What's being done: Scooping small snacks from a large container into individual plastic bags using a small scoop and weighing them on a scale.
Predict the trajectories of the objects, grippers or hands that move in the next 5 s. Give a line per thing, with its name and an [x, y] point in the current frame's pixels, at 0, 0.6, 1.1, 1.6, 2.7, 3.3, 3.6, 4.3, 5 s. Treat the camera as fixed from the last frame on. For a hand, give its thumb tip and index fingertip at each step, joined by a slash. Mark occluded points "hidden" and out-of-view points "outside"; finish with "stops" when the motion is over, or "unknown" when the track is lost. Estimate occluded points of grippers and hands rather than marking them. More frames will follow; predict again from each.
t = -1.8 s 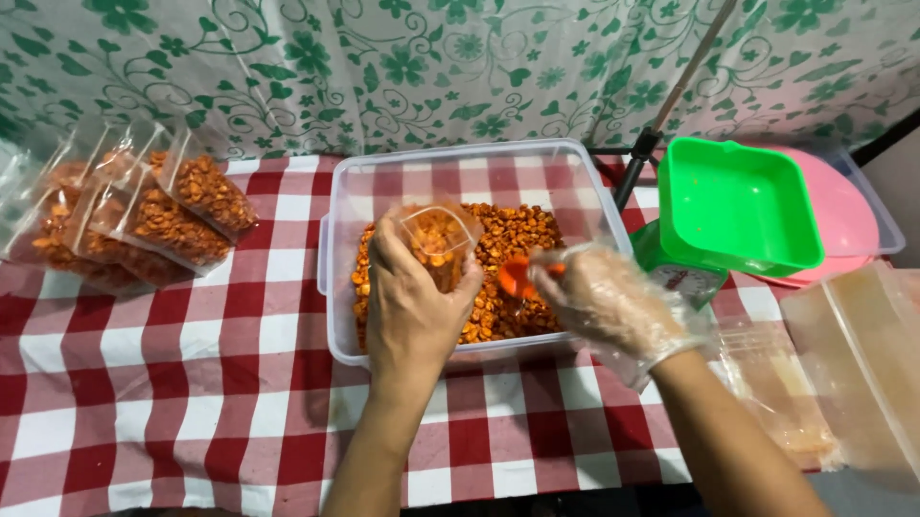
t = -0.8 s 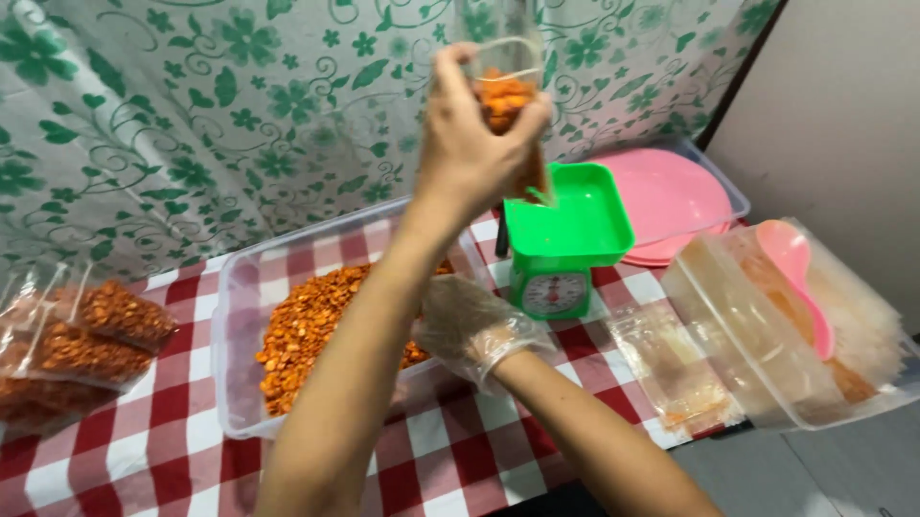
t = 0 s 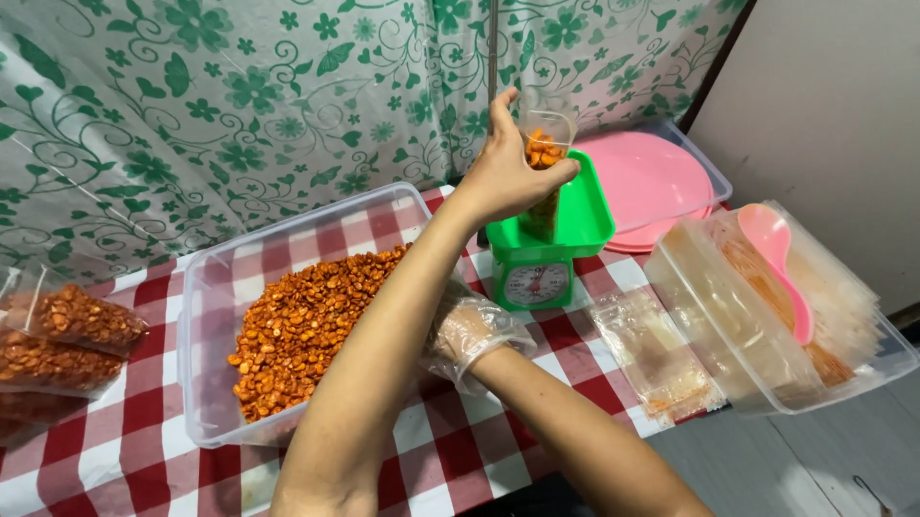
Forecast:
clear zip bag of orange snacks: [543, 169] [533, 163] [264, 283] [303, 315] [299, 314] [279, 313] [273, 311] [492, 130] [551, 168]
orange plastic scoop: hidden hidden [396, 329] [354, 309] [315, 247] [222, 287] [373, 292] [386, 362] hidden
left hand: [573, 164]/[514, 92] [559, 161]/[526, 132] [299, 283]/[237, 241] [327, 328]/[271, 287] [321, 329]/[260, 288] [305, 306]/[244, 298] [304, 310]/[247, 299] [526, 103]/[463, 87] [583, 155]/[535, 123]
right hand: [438, 318]/[439, 301] [437, 325]/[445, 323] [380, 310]/[406, 313] [344, 323]/[380, 334] [358, 212]/[340, 219] [290, 317]/[254, 291] [385, 294]/[388, 282] [366, 327]/[404, 336] [396, 327]/[406, 304]

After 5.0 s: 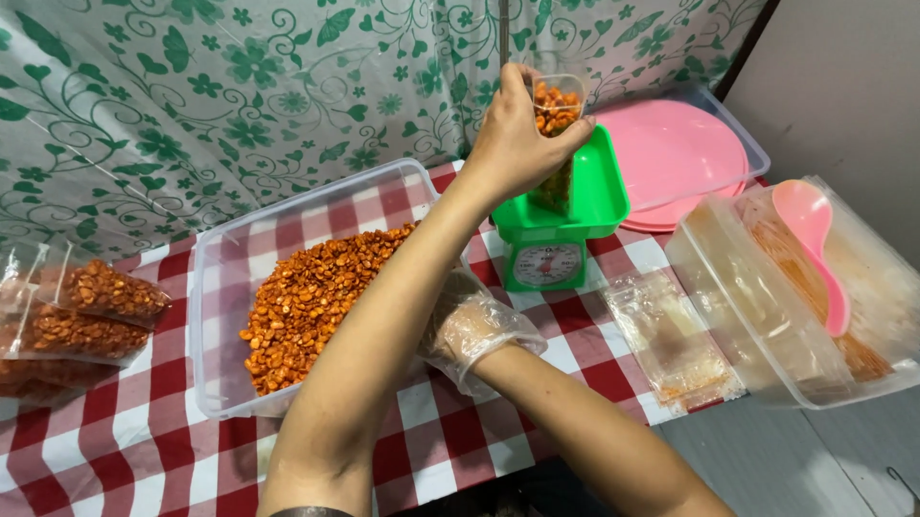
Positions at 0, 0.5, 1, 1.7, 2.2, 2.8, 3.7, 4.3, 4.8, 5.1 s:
clear zip bag of orange snacks: [556, 136] [562, 136] [520, 108] [249, 282] [229, 287] [278, 288] [273, 292] [323, 274] [308, 269] [304, 270]
orange plastic scoop: hidden hidden hidden hidden [395, 301] [390, 318] [341, 277] [297, 216] [230, 254] [201, 251]
left hand: [591, 122]/[540, 87] [603, 153]/[531, 56] [551, 101]/[504, 71] [276, 293]/[217, 259] [260, 295]/[185, 271] [301, 307]/[233, 271] [298, 299]/[229, 267] [347, 280]/[282, 249] [329, 275]/[287, 268] [328, 275]/[277, 269]
right hand: [396, 303]/[408, 281] [399, 298]/[424, 292] [392, 307]/[427, 319] [345, 344]/[337, 342] [354, 280]/[383, 286] [367, 273]/[397, 293] [353, 243]/[350, 258] [335, 173]/[327, 201] [257, 268]/[249, 251] [237, 263]/[231, 236]

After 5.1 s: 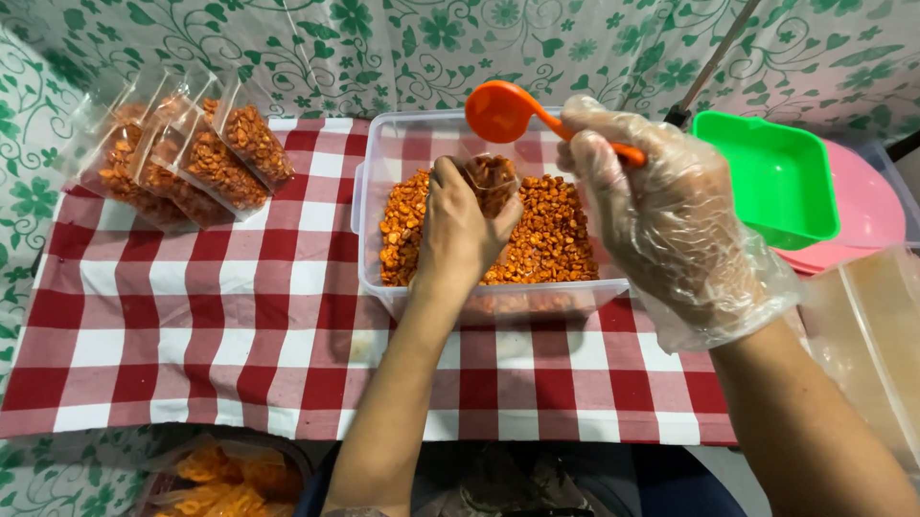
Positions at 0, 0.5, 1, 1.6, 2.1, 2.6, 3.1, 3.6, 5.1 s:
clear zip bag of orange snacks: [490, 184] [494, 192] [495, 145] [890, 83] [827, 125] [826, 121] [833, 127] [831, 128] [835, 84]
orange plastic scoop: [535, 118] [517, 144] [619, 256] hidden hidden hidden hidden hidden hidden
left hand: [514, 196]/[461, 174] [510, 201]/[467, 173] [523, 150]/[467, 121] outside/[892, 34] [865, 133]/[823, 87] [863, 129]/[823, 81] [871, 145]/[845, 42] [858, 147]/[845, 69] [870, 112]/[836, 55]
right hand: [579, 141]/[564, 113] [572, 172]/[548, 159] [574, 222]/[582, 251] [542, 252]/[554, 246] [527, 262]/[535, 254] [566, 287]/[567, 277] [567, 297]/[564, 283] [576, 295]/[570, 280] [553, 251]/[532, 228]

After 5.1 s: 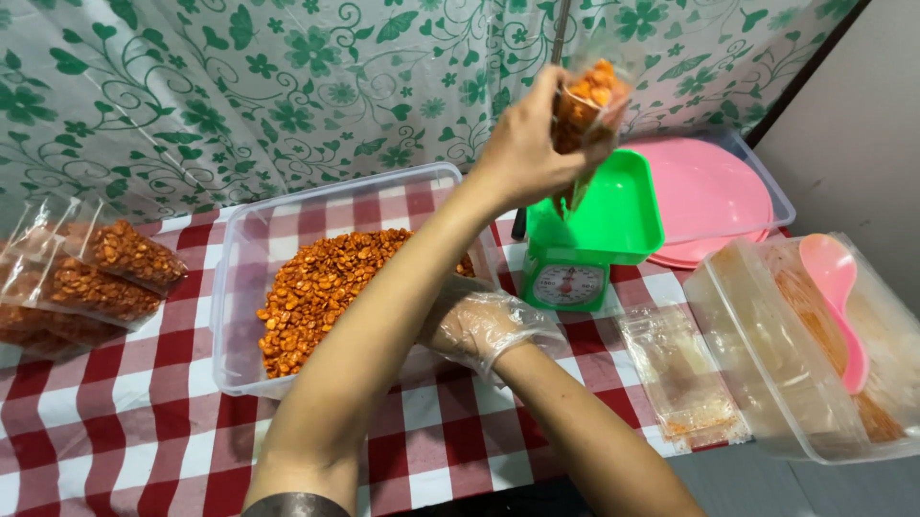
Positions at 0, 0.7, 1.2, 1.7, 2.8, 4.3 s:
clear zip bag of orange snacks: [586, 122] [304, 227] [317, 259] [366, 344] [340, 350] [341, 343]
left hand: [615, 143]/[584, 96] [343, 235]/[279, 208] [383, 283]/[293, 228] [406, 370]/[367, 293] [390, 361]/[402, 328] [369, 321]/[393, 294]
right hand: [401, 312]/[391, 289] [373, 266]/[381, 221] [346, 274]/[336, 221] [421, 333]/[418, 321] [383, 339]/[350, 321] [395, 304]/[396, 303]

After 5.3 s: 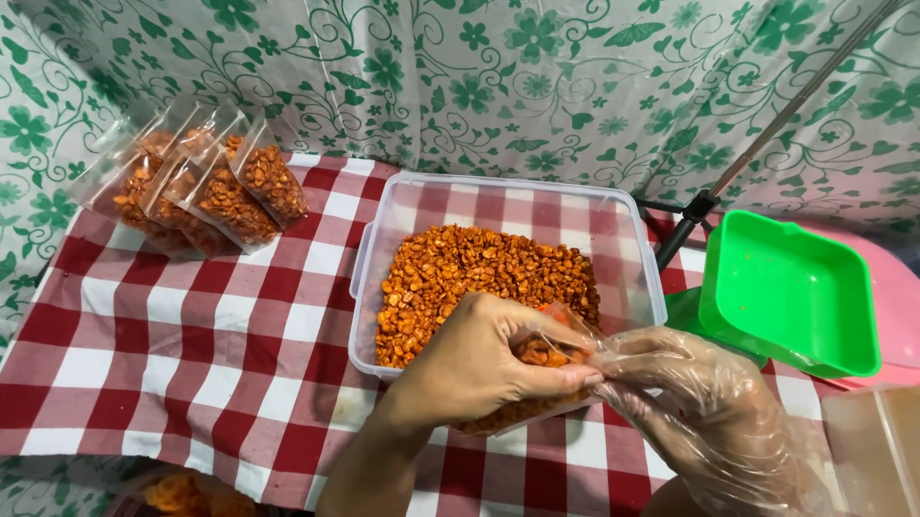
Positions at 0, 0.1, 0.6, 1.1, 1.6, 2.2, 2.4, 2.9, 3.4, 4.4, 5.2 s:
clear zip bag of orange snacks: [535, 366] [534, 367] [530, 366] [532, 365] [540, 367] [546, 361] [544, 357] [553, 364] [603, 330] [579, 343] [569, 351]
left hand: [591, 382]/[596, 352] [593, 382]/[599, 351] [588, 380]/[597, 351] [588, 367]/[593, 335] [588, 361]/[601, 330] [587, 348]/[593, 331] [587, 347]/[592, 320] [596, 344]/[603, 318] [632, 376]/[636, 304] [615, 369]/[630, 313] [605, 377]/[632, 334]
right hand: [596, 390]/[586, 373] [598, 387]/[586, 368] [609, 390]/[587, 356] [601, 375]/[579, 358] [630, 364]/[622, 338] [621, 346]/[645, 321] [612, 341]/[639, 307] [627, 349]/[661, 346] [703, 320]/[744, 299] [648, 330]/[648, 315] [637, 338]/[635, 334]

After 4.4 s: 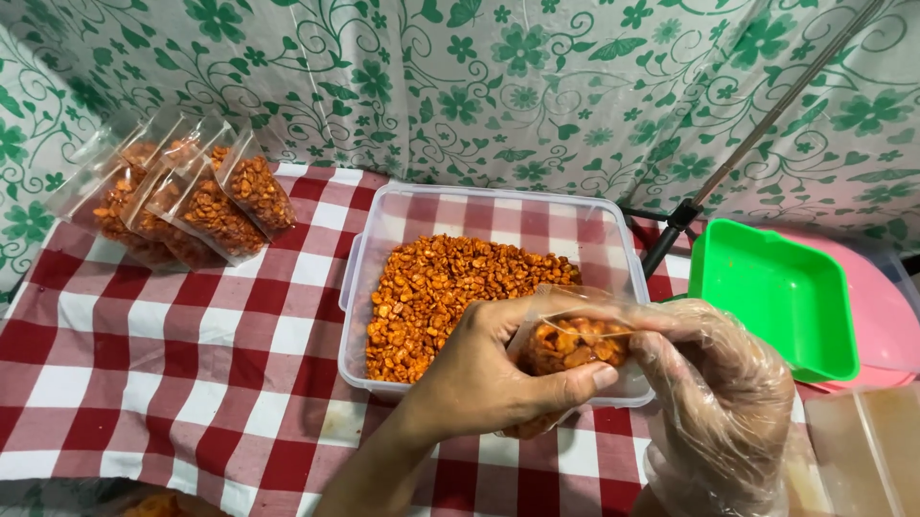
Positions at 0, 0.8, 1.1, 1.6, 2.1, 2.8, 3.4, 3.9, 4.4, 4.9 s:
clear zip bag of orange snacks: [569, 353] [560, 361] [557, 365] [556, 363] [552, 376] [557, 372] stops
left hand: [606, 379]/[619, 323] [596, 387]/[621, 344] [599, 370]/[609, 339] [591, 375]/[607, 341] [592, 370]/[597, 347] [594, 365]/[596, 342] [604, 358]/[605, 329] [600, 368]/[600, 337] [594, 368]/[599, 348] [594, 369]/[600, 354]
right hand: [637, 340]/[637, 325] [626, 347]/[624, 344] [623, 340]/[630, 339] [620, 347]/[624, 348] [616, 360]/[608, 356] [619, 349]/[627, 354] [636, 338]/[644, 335] [629, 355]/[631, 356] [617, 360]/[611, 360] [614, 363]/[619, 363]

